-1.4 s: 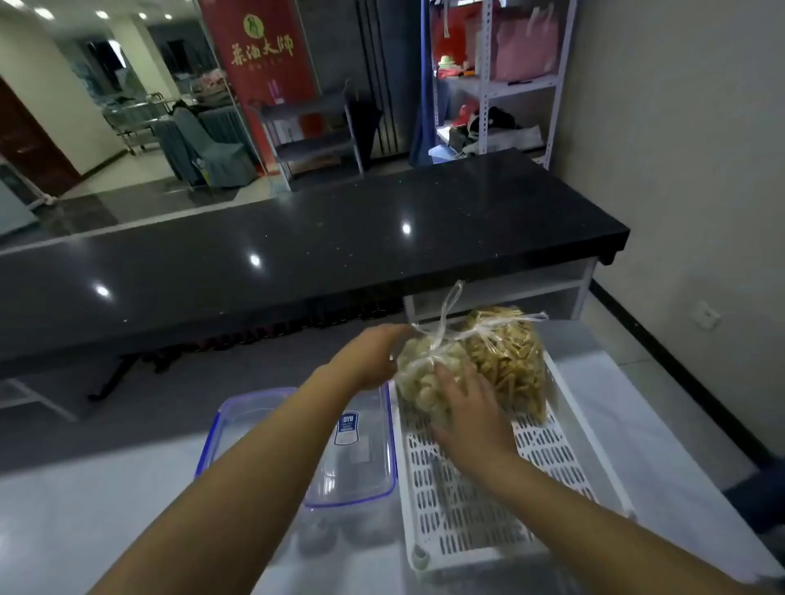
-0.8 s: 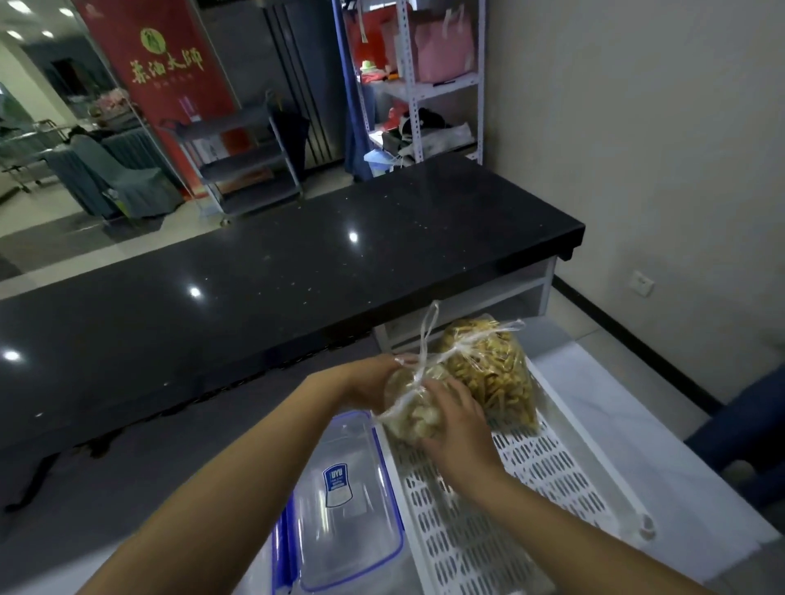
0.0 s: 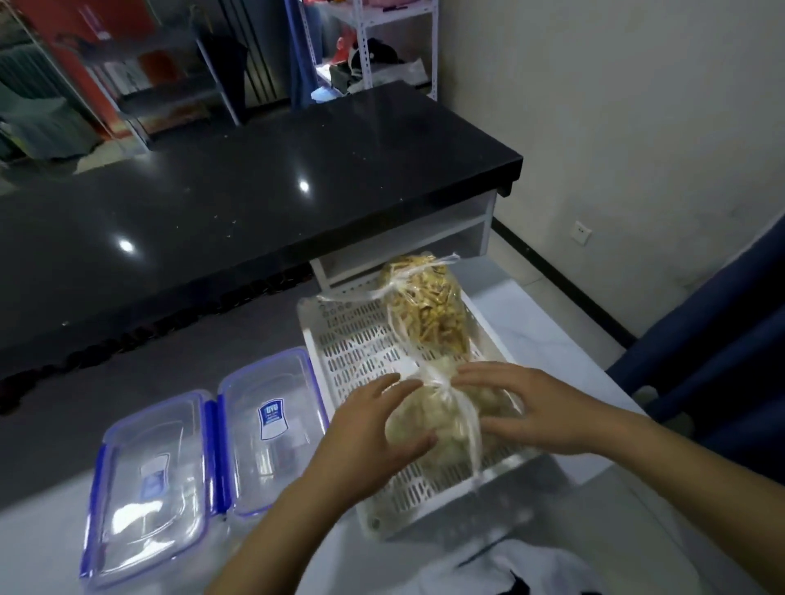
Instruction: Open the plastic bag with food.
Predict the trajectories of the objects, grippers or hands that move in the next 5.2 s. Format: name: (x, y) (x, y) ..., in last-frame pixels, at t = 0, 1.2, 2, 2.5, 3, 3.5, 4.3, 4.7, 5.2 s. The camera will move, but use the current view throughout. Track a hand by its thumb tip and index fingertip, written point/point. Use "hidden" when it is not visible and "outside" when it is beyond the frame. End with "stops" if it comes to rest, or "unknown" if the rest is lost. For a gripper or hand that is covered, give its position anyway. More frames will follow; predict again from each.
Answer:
plastic bag of white food chunks: (444, 417) (452, 431) (450, 432) (451, 428) (452, 426) (462, 410) (442, 412) (437, 412) (442, 403)
left hand: (436, 434)/(423, 377) (449, 400)/(446, 397) (444, 397)/(433, 398) (429, 397)/(425, 402) (454, 412)/(437, 401) (422, 397)/(419, 398) (435, 402)/(435, 378) (378, 366)/(381, 355) (333, 343)/(350, 318)
right hand: (475, 421)/(446, 379) (459, 394)/(463, 400) (456, 399)/(459, 398) (479, 394)/(481, 394) (451, 401)/(449, 398) (477, 371)/(482, 371) (450, 413)/(451, 406) (493, 356)/(518, 363) (540, 266)/(519, 292)

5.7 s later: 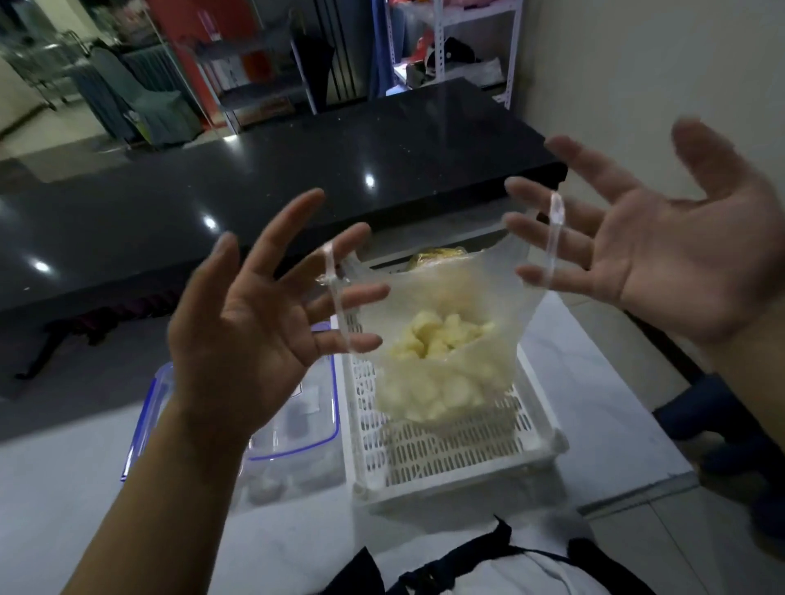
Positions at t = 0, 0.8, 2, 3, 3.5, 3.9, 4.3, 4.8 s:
plastic bag of white food chunks: (439, 352) (464, 408) stops
plastic bag of yellow food sticks: (439, 265) (439, 265) (449, 294) (429, 323) (431, 322) (427, 325) (426, 324) (419, 318)
left hand: (262, 247)/(334, 210) (311, 363)/(376, 325) (418, 293)/(421, 245) (408, 296)/(414, 293) (406, 291)/(408, 285) (377, 307)/(376, 303) (399, 291)/(403, 280) (323, 283)/(331, 272)
right hand: (629, 155)/(529, 178) (649, 270)/(532, 289) (450, 286)/(446, 255) (418, 309)/(413, 304) (428, 285)/(422, 280) (447, 283)/(446, 281) (410, 288)/(415, 287) (487, 248)/(498, 257)

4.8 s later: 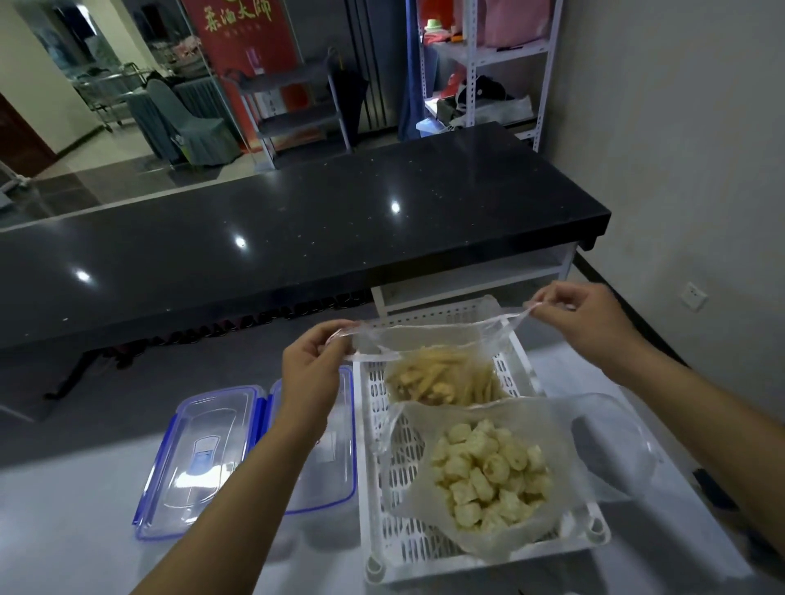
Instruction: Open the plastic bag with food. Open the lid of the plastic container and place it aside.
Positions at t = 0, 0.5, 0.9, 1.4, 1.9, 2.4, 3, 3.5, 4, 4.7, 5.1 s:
plastic bag of yellow food sticks: (444, 368) (443, 360) (446, 356) (443, 343) (439, 342) stops
clear lid with blue rim: (202, 458) (202, 458) (202, 458) (202, 458) (202, 458) (202, 458) (202, 458) (175, 498) (130, 560) (124, 559) (93, 549)
clear container with blue latches: (206, 470) (206, 470) (206, 470) (206, 470) (206, 470) (206, 470) (206, 470) (180, 511) (145, 568) (150, 568) (164, 552)
left hand: (350, 334)/(358, 325) (372, 315)/(370, 332) (323, 253)/(356, 239) (358, 251)/(384, 251) (350, 281)/(364, 264) (238, 450)/(211, 402) (191, 509)/(173, 462) (131, 529)/(128, 484) outside/(72, 550) outside/(71, 560) outside/(28, 558)
right hand: (522, 308)/(533, 320) (517, 252)/(504, 260) (548, 200)/(500, 210) (529, 198)/(494, 222) (468, 219)/(453, 220) (205, 519)/(213, 424) (204, 536)/(226, 471) (152, 585)/(178, 517) (161, 580)/(179, 535) outside/(140, 547) outside/(107, 540)

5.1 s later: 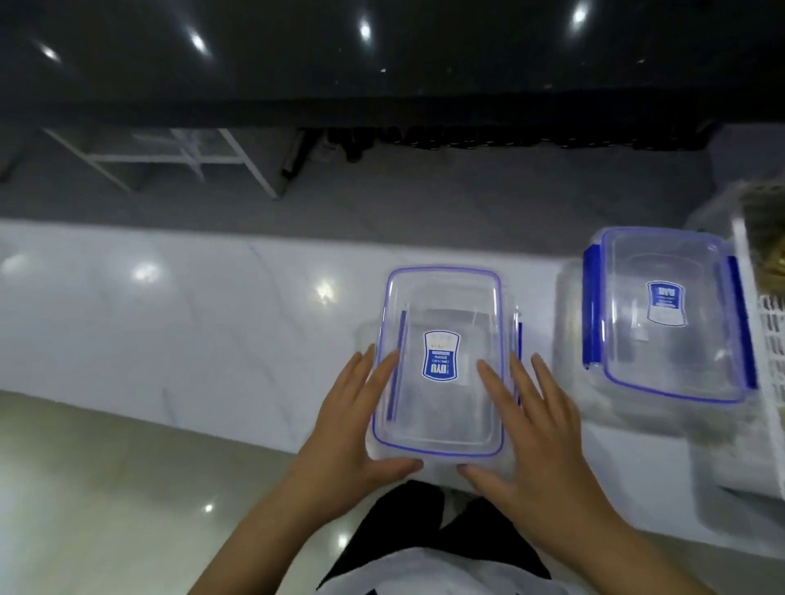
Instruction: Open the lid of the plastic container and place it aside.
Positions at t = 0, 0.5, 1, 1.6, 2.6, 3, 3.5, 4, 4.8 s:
clear lid with blue rim: (440, 358) (218, 309) (167, 314) stops
clear container with blue latches: (454, 368) (454, 368) (454, 368) (454, 368) (404, 293) stops
clear lid with blue rim: (666, 310) (666, 310) (666, 310) (666, 310) (666, 310) (666, 310) (624, 349) (547, 417) (568, 430)
clear container with blue latches: (656, 325) (656, 325) (656, 325) (656, 325) (656, 325) (656, 325) (605, 354) (533, 415) (544, 421)
left hand: (426, 464)/(394, 349) (202, 398)/(171, 307) (134, 372)/(131, 311) (212, 407)/(214, 329) (408, 367)/(385, 285) (566, 372)/(559, 288) (567, 372)/(555, 322) (477, 438)/(476, 386) (531, 529)/(517, 402)
right hand: (452, 464)/(484, 362) (204, 393)/(222, 308) (129, 383)/(155, 323) (219, 435)/(281, 375) (431, 358)/(442, 306) (624, 382)/(669, 329) (625, 455)/(632, 400) (620, 479)/(620, 427) (573, 540)/(619, 450)

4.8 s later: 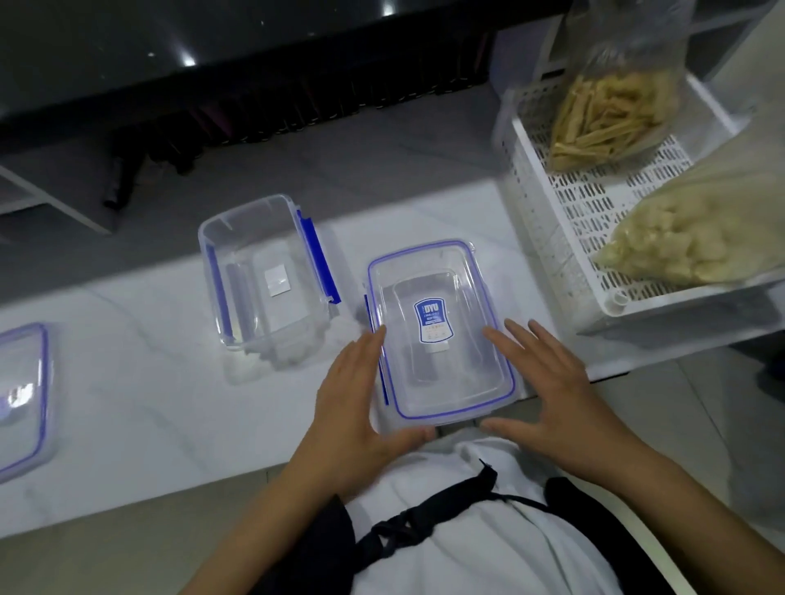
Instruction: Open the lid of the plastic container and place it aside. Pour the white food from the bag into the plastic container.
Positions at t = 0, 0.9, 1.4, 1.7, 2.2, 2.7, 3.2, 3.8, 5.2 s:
plastic bag of white food chunks: (693, 231) (693, 231) (693, 231) (693, 231) (693, 231) (693, 231) (693, 231) (693, 231) (721, 230)
clear lid with blue rim: (437, 328) (454, 205) (233, 240) outside outside outside outside outside hidden
clear container with blue latches: (435, 341) (450, 236) (443, 231) stops
left hand: (436, 427)/(388, 323) (462, 281)/(418, 200) (299, 343)/(214, 256) (90, 455)/outside outside outside outside (313, 527)/(279, 437) outside
right hand: (478, 423)/(485, 329) (480, 277)/(488, 195) (312, 329)/(302, 235) (103, 437)/(60, 349) outside (18, 474)/(17, 412) outside (363, 533)/(406, 458) outside

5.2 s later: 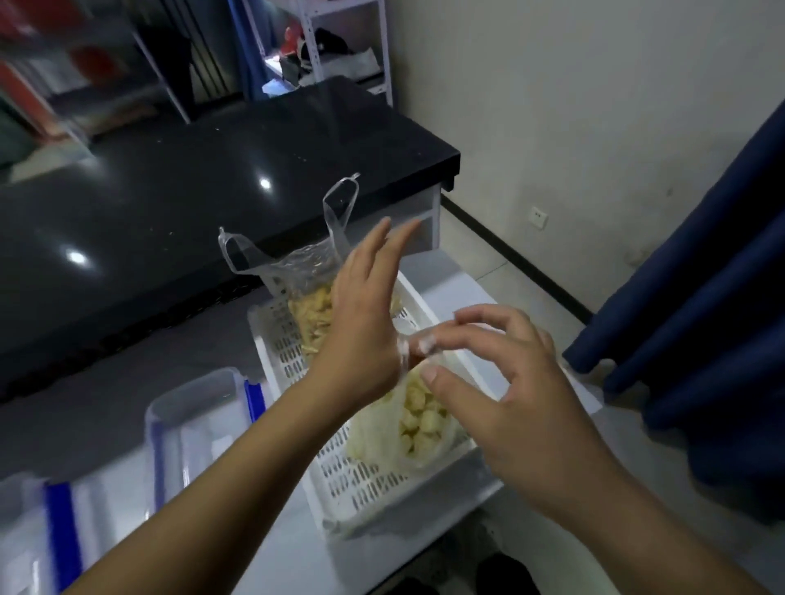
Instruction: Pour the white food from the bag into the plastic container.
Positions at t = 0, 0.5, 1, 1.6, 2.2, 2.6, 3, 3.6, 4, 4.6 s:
plastic bag of white food chunks: (411, 417) (390, 350) (303, 389) (260, 475) (257, 430) (245, 424) (244, 421) (241, 404) (235, 407) (232, 404)
left hand: (453, 319)/(419, 221) (386, 186)/(377, 183) (102, 164)/(121, 98) (34, 465)/(49, 413) (95, 443)/(83, 437) (94, 444)/(83, 437) (98, 452)/(77, 453) (100, 457)/(81, 459) (97, 459)/(82, 460) (105, 456)/(89, 447)
right hand: (422, 374)/(418, 352) (491, 407)/(471, 335) (359, 380)/(322, 380) (317, 443)/(313, 419) (288, 409)/(303, 380) (290, 395)/(301, 372) (285, 389)/(303, 367) (269, 368)/(293, 345) (262, 365)/(286, 340) (257, 349)/(263, 318)

